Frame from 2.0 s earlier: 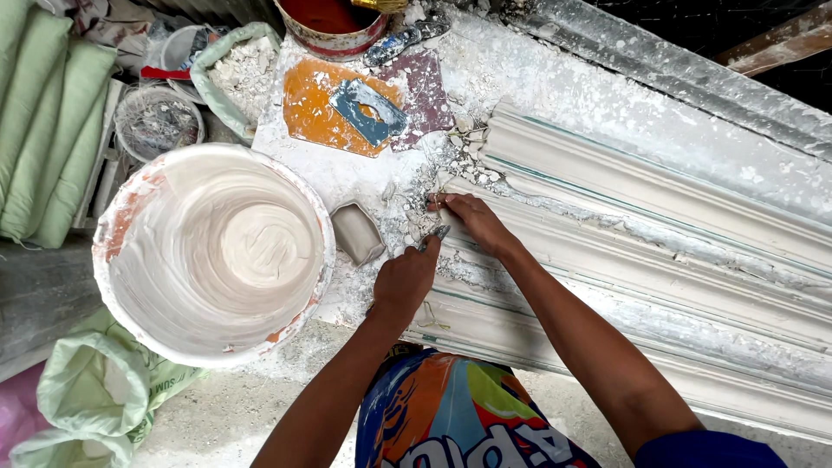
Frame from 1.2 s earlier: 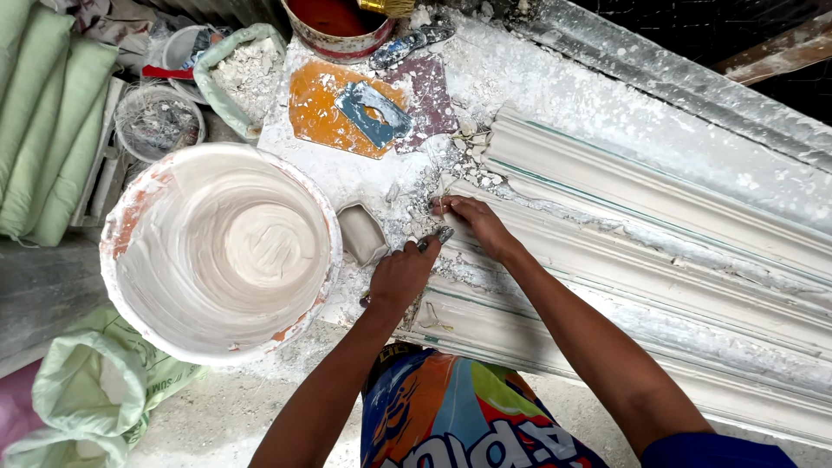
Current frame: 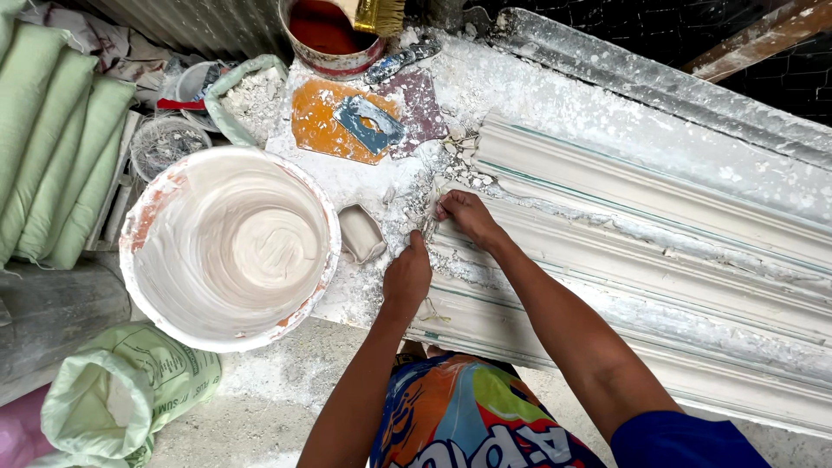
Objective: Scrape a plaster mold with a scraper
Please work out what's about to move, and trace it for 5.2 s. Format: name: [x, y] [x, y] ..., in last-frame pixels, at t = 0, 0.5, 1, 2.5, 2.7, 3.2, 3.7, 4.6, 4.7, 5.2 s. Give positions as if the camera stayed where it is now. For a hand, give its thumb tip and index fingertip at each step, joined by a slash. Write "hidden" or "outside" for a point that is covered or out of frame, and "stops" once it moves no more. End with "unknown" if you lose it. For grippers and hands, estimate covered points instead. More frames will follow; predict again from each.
metal scraper with purple handle: [422, 237] [433, 235] [428, 229] [428, 230] [432, 228] [429, 228] [432, 220] [417, 234] stops
left hand: [420, 254]/[414, 235] [425, 254]/[425, 241] [433, 247]/[430, 233] [419, 251]/[424, 230] [424, 251]/[428, 230] [421, 242]/[425, 233] [421, 240]/[426, 223] [415, 247]/[410, 233] [415, 248]/[410, 235] [417, 247]/[408, 241]
right hand: [441, 199]/[438, 205] [445, 190]/[433, 195] [445, 186]/[430, 193] [454, 204]/[457, 195] [457, 201]/[453, 179] [452, 201]/[458, 199] stops

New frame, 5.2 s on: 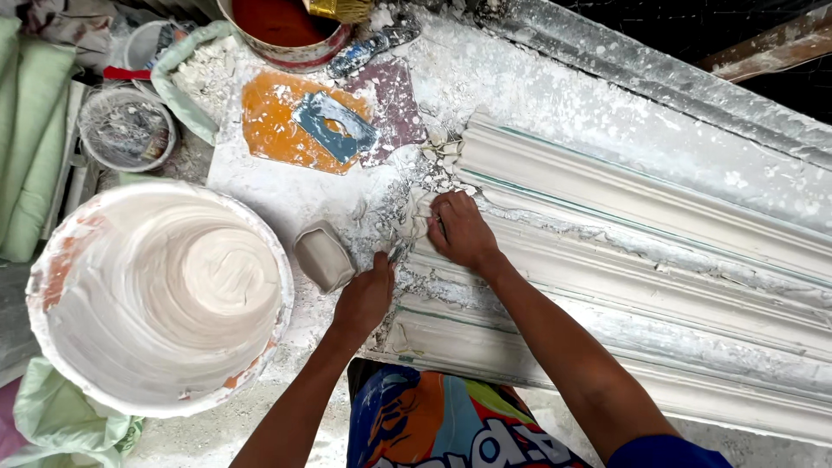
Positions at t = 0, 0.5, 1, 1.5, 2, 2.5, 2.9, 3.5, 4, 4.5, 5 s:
metal scraper with purple handle: [390, 259] [395, 259] [399, 242] [395, 257] [399, 244] [408, 233] [411, 248] [414, 238] [400, 234] [404, 228] [404, 228]
left hand: [391, 271]/[383, 262] [397, 271]/[389, 257] [404, 254]/[398, 244] [394, 283]/[392, 254] [390, 273]/[395, 238] [403, 257]/[405, 242] [409, 271]/[408, 258] [418, 264]/[412, 250] [396, 264]/[390, 243] [398, 261]/[408, 234] [410, 254]/[412, 236]

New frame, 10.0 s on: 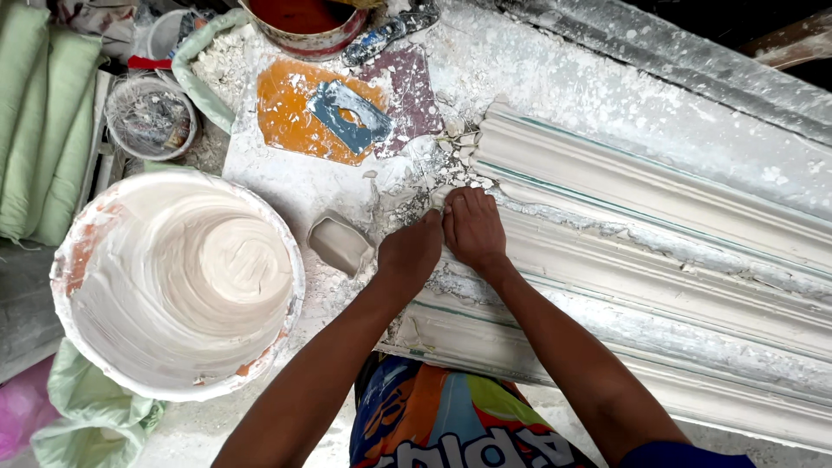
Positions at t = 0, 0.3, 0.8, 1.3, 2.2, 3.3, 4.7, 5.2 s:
metal scraper with purple handle: [419, 218] [415, 212] [417, 224] [416, 215] [414, 219] [414, 215] [399, 201] [433, 231]
left hand: [427, 235]/[426, 221] [421, 231]/[418, 213] [415, 252]/[417, 226] [426, 233]/[420, 215] [412, 249]/[413, 216] [416, 248]/[420, 212] [419, 188]/[410, 173] [437, 238]/[434, 222]
right hand: [449, 206]/[453, 210] [448, 208]/[451, 210] [445, 208]/[453, 211] [447, 212]/[453, 214] [449, 230]/[453, 233] [454, 222]/[456, 226] [454, 217]/[457, 221] [500, 227]/[482, 214]

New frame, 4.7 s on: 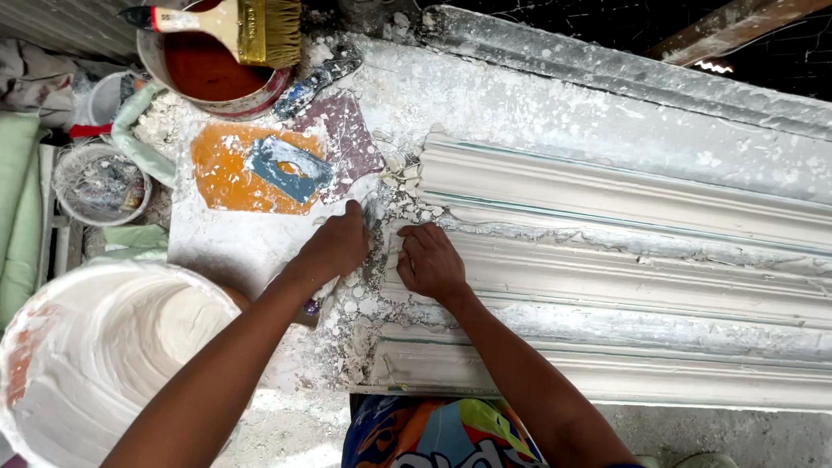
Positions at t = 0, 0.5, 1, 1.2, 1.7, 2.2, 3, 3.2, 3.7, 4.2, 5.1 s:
metal scraper with purple handle: [348, 244] [382, 271] [524, 282] [545, 274] [465, 245] [462, 246] [450, 249] [459, 252] [420, 244] [494, 274] [570, 271]
left hand: [364, 229]/[355, 214] [386, 279]/[384, 262] [509, 304]/[488, 273] [526, 295]/[527, 267] [451, 263]/[451, 249] [453, 258]/[452, 249] [428, 255]/[426, 248] [438, 255]/[434, 250] [403, 253]/[405, 250] [518, 292]/[492, 267] [573, 267]/[579, 258]
right hand: [403, 253]/[406, 256] [444, 260]/[427, 248] [545, 310]/[532, 279] [574, 293]/[559, 268] [505, 259]/[483, 241] [500, 260]/[479, 241] [479, 257]/[458, 241] [486, 259]/[464, 243] [455, 257]/[434, 234] [508, 335]/[509, 281] [690, 340]/[703, 326]

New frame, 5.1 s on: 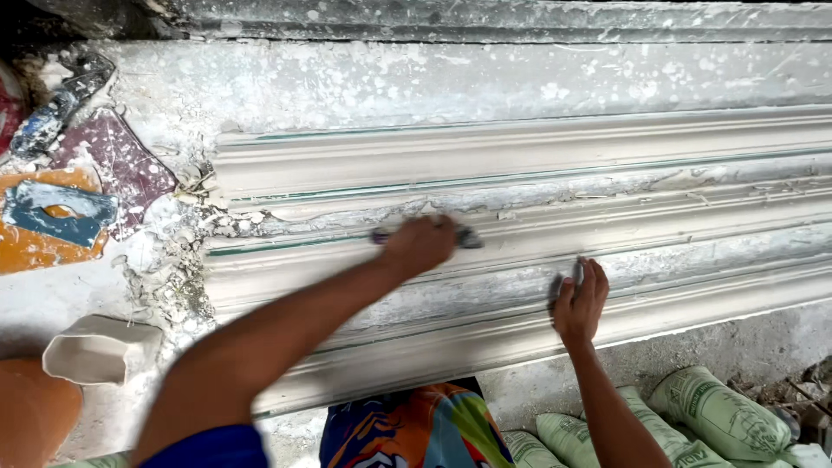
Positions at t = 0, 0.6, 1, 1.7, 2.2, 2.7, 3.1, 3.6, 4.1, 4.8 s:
metal scraper with purple handle: [429, 238] [501, 215] [583, 204] [729, 175] outside outside outside outside outside outside
left hand: [430, 234]/[436, 222] [510, 215]/[516, 216] [587, 208]/[589, 206] [736, 182]/[733, 184] outside outside outside outside outside outside
right hand: [569, 279]/[581, 261] [560, 281]/[579, 257] [701, 239]/[734, 225] [692, 239]/[733, 225] [817, 251]/outside outside outside outside outside outside

